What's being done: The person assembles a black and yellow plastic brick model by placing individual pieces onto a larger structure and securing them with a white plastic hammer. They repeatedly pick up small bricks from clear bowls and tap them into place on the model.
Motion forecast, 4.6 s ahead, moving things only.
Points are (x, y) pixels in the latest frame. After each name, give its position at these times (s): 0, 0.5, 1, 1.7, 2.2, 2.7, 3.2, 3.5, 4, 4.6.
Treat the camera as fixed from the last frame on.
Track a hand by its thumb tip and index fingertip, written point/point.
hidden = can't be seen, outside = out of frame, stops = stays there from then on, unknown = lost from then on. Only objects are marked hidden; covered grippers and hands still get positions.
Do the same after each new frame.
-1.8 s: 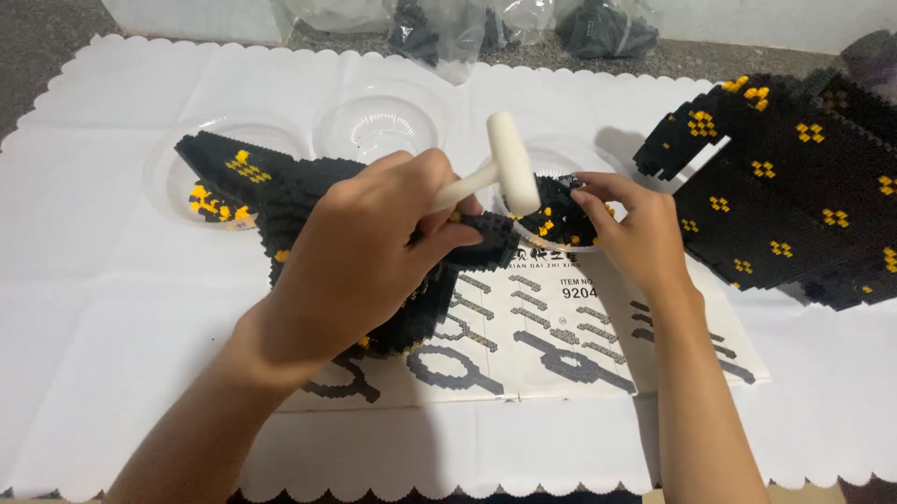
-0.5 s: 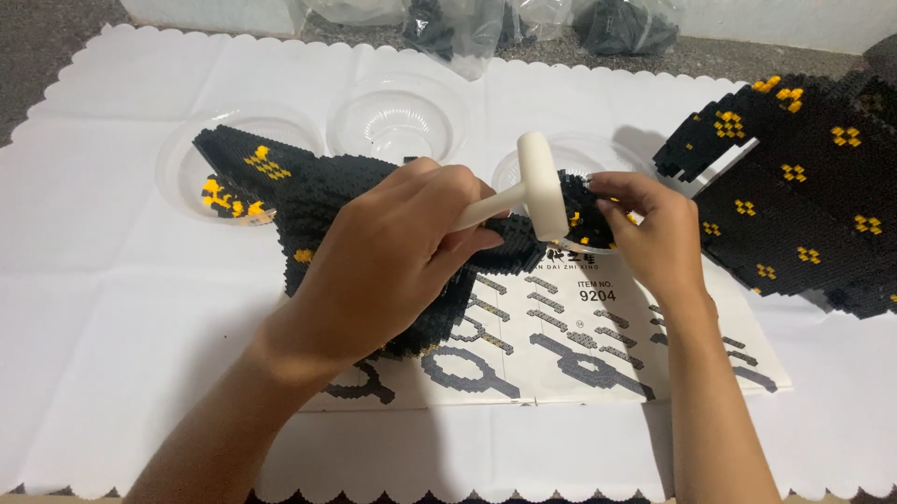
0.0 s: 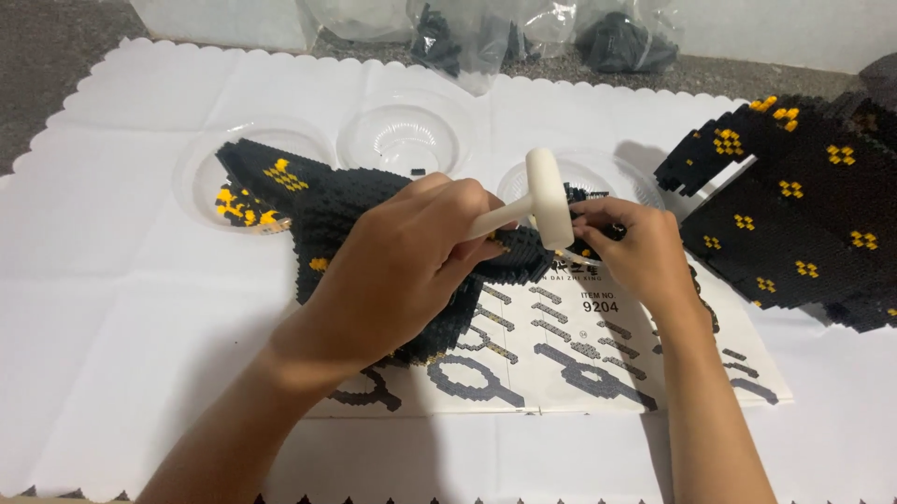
white plastic hammer: (526, 207) (531, 95) (533, 128) (528, 141) (536, 175) (543, 188) (582, 230) (570, 230) (553, 201) (558, 207)
black and yellow brick bear head: (392, 262) (377, 261) (377, 261) (367, 268) (333, 282) (332, 286) (332, 285) (326, 291) stops
small black brick: hidden (558, 184) (499, 212) hidden hidden hidden hidden hidden hidden hidden
left hand: (495, 242)/(482, 238) (516, 184)/(518, 154) (502, 207)/(462, 186) (476, 235)/(458, 230) (474, 264)/(449, 267) (471, 282)/(440, 271) (446, 287)/(464, 291) (461, 281)/(449, 290) (475, 280)/(422, 285) (471, 271)/(432, 282)
right hand: (579, 230)/(571, 208) (580, 196)/(603, 169) (522, 265)/(522, 180) (486, 288)/(498, 248) (473, 314)/(487, 276) (474, 318)/(486, 283) (482, 308)/(494, 292) (482, 311)/(489, 293) (473, 327)/(482, 291) (480, 321)/(491, 283)

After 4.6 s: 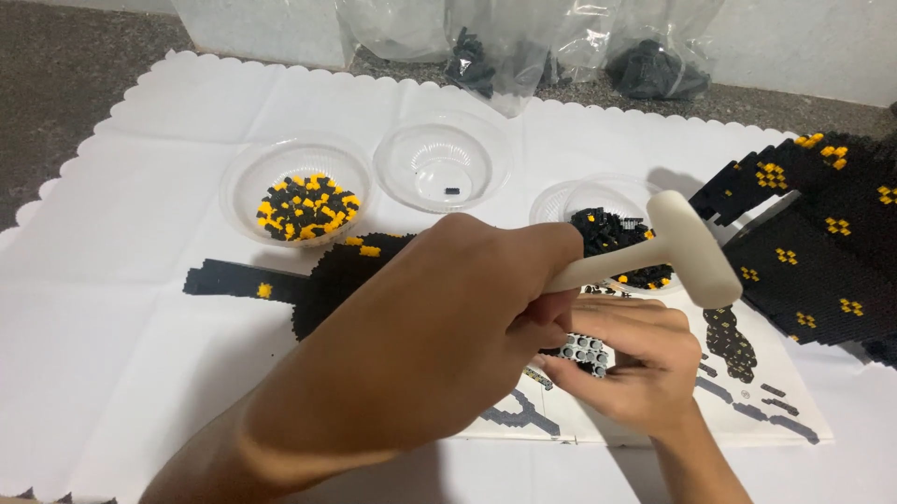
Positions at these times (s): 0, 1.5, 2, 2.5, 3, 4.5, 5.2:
white plastic hammer: (649, 255) (648, 252) (647, 251) (664, 263) (648, 162) (644, 155) (582, 188)
black and yellow brick bear head: (392, 322) (395, 324) (396, 322) (400, 322) (435, 304) (449, 315) (463, 338)
left hand: (549, 311)/(514, 323) (549, 310)/(524, 322) (540, 314)/(524, 320) (513, 314)/(529, 323) (545, 223)/(560, 252) (572, 256)/(564, 240) (576, 226)/(544, 240)
right hand: (537, 356)/(548, 317) (533, 352)/(545, 315) (536, 351)/(551, 314) (541, 343)/(551, 319) (539, 296)/(547, 276) (543, 281)/(549, 256) (571, 297)/(593, 231)

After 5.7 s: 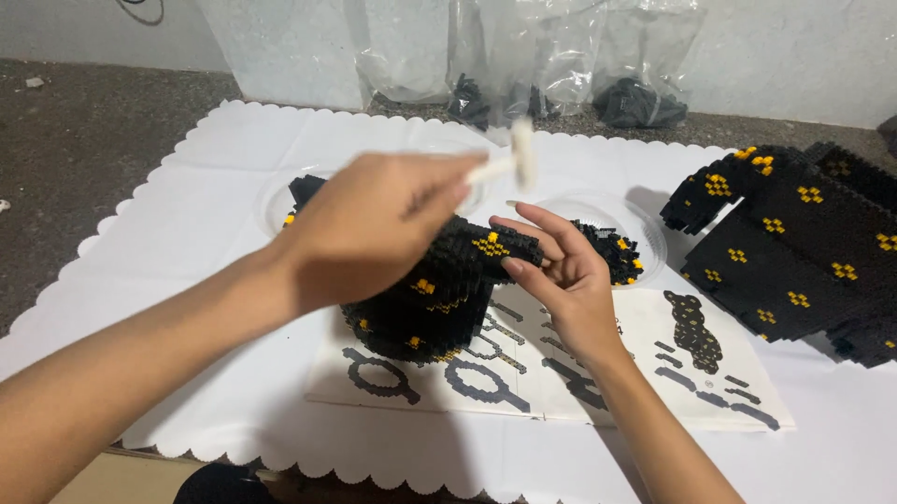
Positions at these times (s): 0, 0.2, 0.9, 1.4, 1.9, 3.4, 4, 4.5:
white plastic hammer: (502, 165) (505, 220) (495, 217) (507, 187) (511, 144) (496, 143) (501, 221) (517, 192)
left hand: (465, 188)/(488, 162) (458, 227)/(496, 216) (450, 239)/(496, 224) (425, 218)/(484, 178) (426, 196)/(484, 145) (443, 185)/(453, 209) (456, 235)/(494, 209) (425, 232)/(502, 181)
right hand: (509, 265)/(516, 210) (512, 266)/(526, 207) (508, 265)/(520, 206) (507, 271)/(519, 215) (526, 281)/(523, 219) (594, 227)/(563, 207) (590, 231)/(556, 211) (581, 260)/(531, 229)

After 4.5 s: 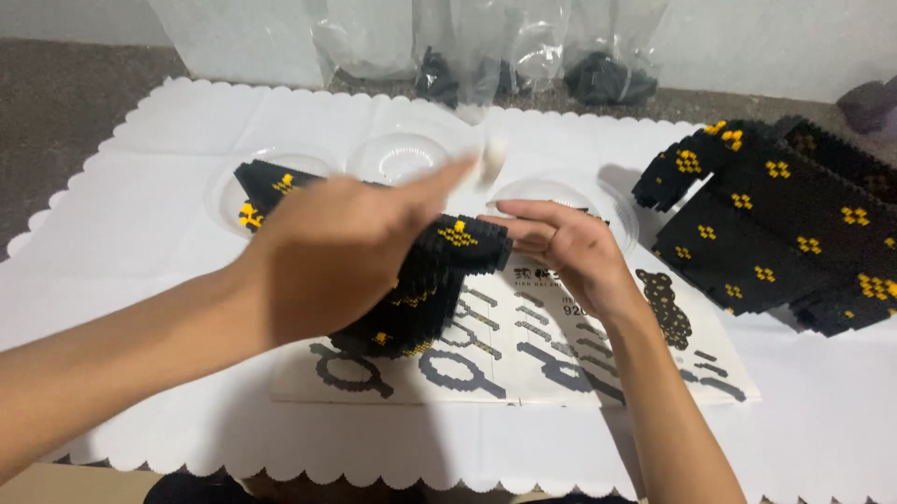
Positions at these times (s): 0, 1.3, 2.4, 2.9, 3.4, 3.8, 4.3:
white plastic hammer: (484, 167) (430, 176) (469, 146) (482, 140) stops
black and yellow brick bear head: (390, 266) (358, 277) (349, 276) (355, 262) (357, 256) stops
left hand: (386, 214)/(467, 155) (417, 210)/(349, 232) (468, 205)/(424, 218) (434, 216)/(416, 205) (448, 220)/(425, 212) (447, 221)/(421, 208) (448, 220)/(433, 210)
right hand: (553, 238)/(501, 206) (493, 245)/(479, 222) (545, 188)/(524, 188) (517, 197)/(499, 201) (514, 198)/(500, 199) (577, 199)/(573, 189) (576, 235)/(568, 203)

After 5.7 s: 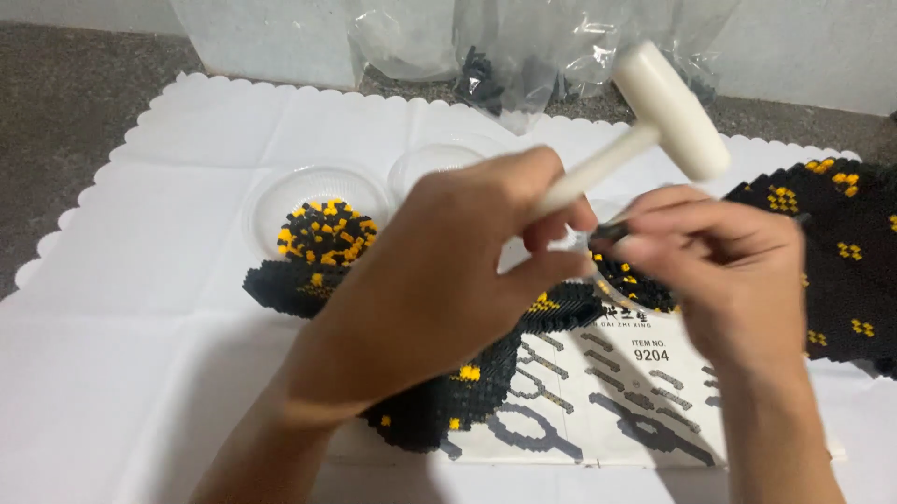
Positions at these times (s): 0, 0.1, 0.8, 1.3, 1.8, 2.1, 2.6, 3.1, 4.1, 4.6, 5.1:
white plastic hammer: (631, 143) (625, 133) (567, 164) (559, 169) (558, 171) (557, 165) (557, 165) stops
black and yellow brick bear head: (428, 350) (428, 350) (436, 324) (444, 315) (442, 312) (446, 311) (451, 313) (443, 310) (427, 315) stops
small black brick: (608, 234) (582, 239) (531, 255) hidden hidden hidden hidden hidden hidden hidden hidden
left hand: (584, 259)/(573, 234) (572, 247)/(510, 244) (512, 255)/(482, 244) (510, 271)/(477, 247) (504, 261)/(477, 247) (513, 259)/(475, 243) (515, 263)/(478, 245) (514, 258)/(487, 254) (503, 256)/(493, 265) (503, 253)/(481, 261) (501, 254)/(491, 261)
right hand: (623, 251)/(640, 227) (593, 262)/(610, 237) (569, 310)/(537, 246) (571, 311)/(536, 234) (569, 309)/(536, 234) (570, 312)/(538, 234) (570, 312)/(535, 232) (572, 309)/(541, 222) (566, 308)/(529, 235) stops

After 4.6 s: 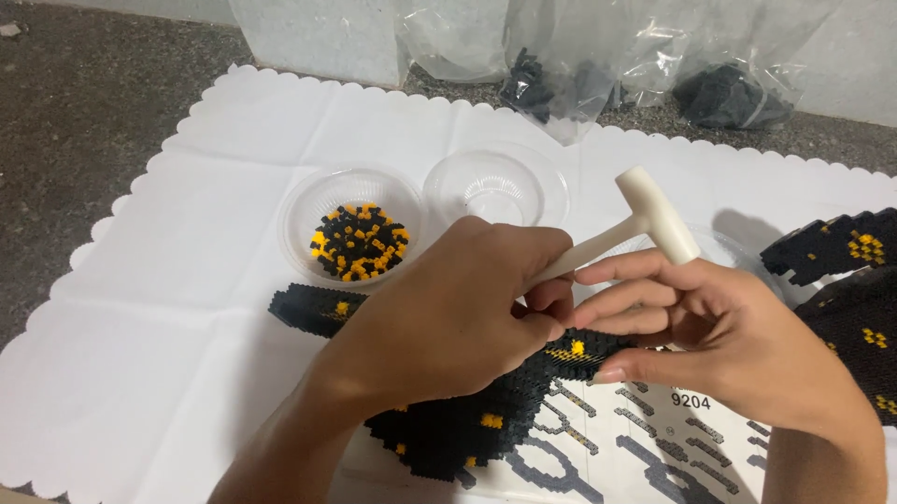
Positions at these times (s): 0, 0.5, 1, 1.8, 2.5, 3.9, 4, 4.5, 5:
white plastic hammer: (625, 231) (622, 225) (626, 232) (628, 233) (639, 250) (574, 364) (594, 351) (717, 427) (646, 388)
black and yellow brick bear head: (454, 384) (454, 382) (453, 383) (456, 383) (454, 384) (466, 436) (472, 444) (480, 451) (481, 452)
left hand: (543, 310)/(517, 320) (540, 311)/(529, 320) (547, 313)/(522, 323) (552, 307)/(523, 322) (549, 305)/(533, 328) (536, 401)/(561, 354) (556, 420)/(558, 310) outside/(685, 368) (540, 463)/(610, 339)
right hand: (608, 372)/(576, 285) (607, 369)/(572, 285) (608, 372)/(575, 286) (610, 373)/(575, 288) (608, 373)/(599, 300) (601, 403)/(585, 326) (606, 410)/(590, 334) (606, 417)/(590, 340) (603, 417)/(619, 315)

